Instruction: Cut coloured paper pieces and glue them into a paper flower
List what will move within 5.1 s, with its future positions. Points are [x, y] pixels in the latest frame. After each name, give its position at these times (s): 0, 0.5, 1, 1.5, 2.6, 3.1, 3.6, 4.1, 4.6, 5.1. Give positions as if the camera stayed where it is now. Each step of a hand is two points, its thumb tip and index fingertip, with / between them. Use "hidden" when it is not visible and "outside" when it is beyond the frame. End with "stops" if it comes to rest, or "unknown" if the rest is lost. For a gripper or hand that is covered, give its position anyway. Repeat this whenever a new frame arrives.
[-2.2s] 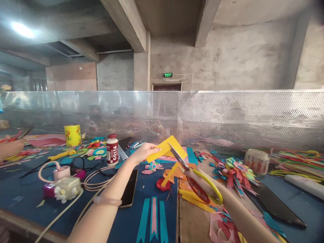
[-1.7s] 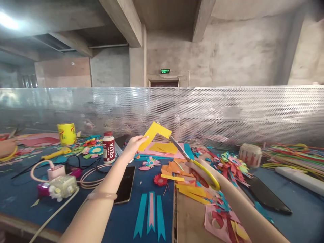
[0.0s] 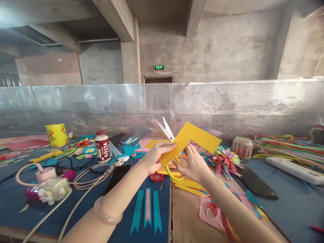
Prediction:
yellow-handled scissors: [171, 143] [178, 142] [195, 152] [178, 160] [180, 164] stops
L-shaped yellow paper: [187, 137] [200, 136] [161, 121] [156, 113] [170, 113] stops
left hand: [175, 146]/[178, 147] [184, 151]/[190, 152] [156, 133]/[160, 133] [156, 126]/[157, 134] [167, 127]/[167, 134] [168, 128]/[168, 135] [169, 129]/[169, 135] [169, 129]/[170, 134] [170, 128]/[170, 130] [171, 126]/[170, 130]
right hand: [175, 161]/[177, 147] [181, 158]/[181, 151] [188, 151]/[188, 152] [171, 161]/[174, 159] [175, 162]/[175, 166] [175, 161]/[174, 165] [176, 162]/[175, 166] [176, 163]/[174, 166] [176, 163]/[176, 167] [176, 163]/[178, 168]

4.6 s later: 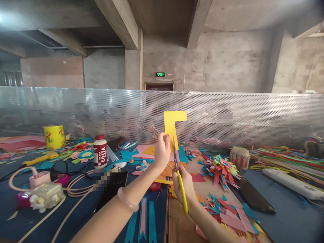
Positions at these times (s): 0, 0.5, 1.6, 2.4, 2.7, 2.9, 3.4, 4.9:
yellow-handled scissors: [178, 172] [178, 172] [179, 168] [184, 168] [183, 167] [184, 167] [184, 167] [180, 170]
L-shaped yellow paper: [171, 122] [172, 121] [180, 128] [183, 128] [184, 128] [184, 128] [183, 127] [159, 126]
left hand: [169, 136]/[169, 138] [170, 135]/[170, 138] [175, 141]/[174, 146] [180, 143]/[179, 150] [181, 144]/[180, 150] [181, 144]/[180, 150] [180, 144]/[180, 150] [151, 131]/[150, 134]
right hand: [174, 172]/[174, 176] [174, 172]/[176, 177] [172, 171]/[172, 170] [179, 167]/[178, 170] [180, 166]/[179, 170] [180, 167]/[179, 169] [179, 166]/[179, 170] [172, 170]/[175, 177]

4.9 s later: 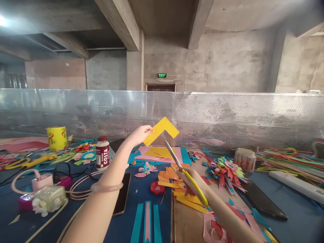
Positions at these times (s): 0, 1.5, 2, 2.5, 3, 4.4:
yellow-handled scissors: [184, 172] [190, 171] [190, 171] [191, 171] [191, 171] [194, 166]
L-shaped yellow paper: [163, 127] [174, 144] [174, 144] [174, 144] [175, 144] [162, 116]
left hand: [154, 132]/[153, 135] [167, 144]/[167, 147] [167, 144]/[166, 147] [167, 144]/[166, 147] [167, 144]/[167, 148] [159, 124]/[160, 127]
right hand: [176, 172]/[180, 180] [182, 167]/[181, 179] [182, 170]/[184, 179] [183, 168]/[186, 179] [185, 170]/[188, 179] [186, 166]/[187, 171]

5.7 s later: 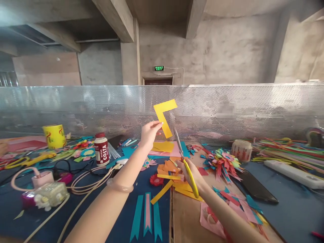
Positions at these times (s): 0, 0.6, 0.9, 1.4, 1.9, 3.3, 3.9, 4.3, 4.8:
L-shaped yellow paper: [161, 111] [165, 110] [167, 111] [161, 109] [159, 110] [164, 112] [160, 111] [167, 113] [170, 114]
left hand: [163, 124]/[162, 122] [167, 124]/[166, 124] [169, 126]/[168, 126] [162, 123]/[160, 123] [163, 123]/[161, 123] [166, 125]/[164, 125] [163, 124]/[161, 124] [169, 126]/[168, 127] [171, 128]/[170, 129]

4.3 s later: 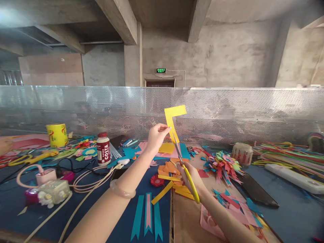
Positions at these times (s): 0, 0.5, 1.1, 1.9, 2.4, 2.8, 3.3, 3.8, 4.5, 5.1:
L-shaped yellow paper: [170, 115] [172, 116] [172, 116] [172, 116] [172, 115] [171, 116] [172, 115] [173, 114] [175, 117] [182, 120]
left hand: [171, 128]/[170, 128] [173, 129]/[172, 130] [174, 130]/[173, 130] [174, 129]/[172, 129] [174, 130]/[173, 130] [174, 130]/[173, 129] [174, 130]/[173, 129] [174, 129]/[174, 128] [174, 130]/[173, 133] [181, 134]/[180, 136]

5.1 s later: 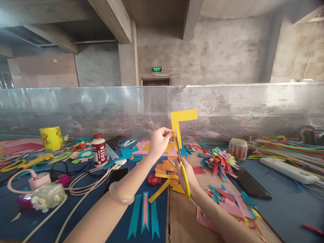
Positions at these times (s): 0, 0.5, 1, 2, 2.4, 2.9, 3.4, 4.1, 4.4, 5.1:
yellow-handled scissors: [181, 163] [181, 162] [180, 163] [181, 163] [181, 163] [180, 162] [179, 162] [174, 166] [171, 166] [182, 161]
L-shaped yellow paper: [176, 118] [177, 117] [174, 118] [178, 121] [177, 120] [176, 121] [177, 121] [166, 116] [144, 112] [164, 128]
left hand: [176, 132]/[175, 134] [176, 132]/[175, 134] [173, 128]/[172, 133] [176, 131]/[175, 137] [176, 131]/[173, 137] [174, 129]/[172, 137] [175, 129]/[171, 138] [164, 123]/[163, 130] [141, 116]/[140, 120] [158, 131]/[156, 131]
right hand: [176, 160]/[178, 167] [177, 160]/[180, 168] [175, 162]/[177, 170] [177, 160]/[179, 168] [177, 161]/[180, 169] [174, 162]/[177, 169] [174, 161]/[177, 169] [168, 165]/[172, 171] [166, 171]/[172, 175] [175, 161]/[179, 171]

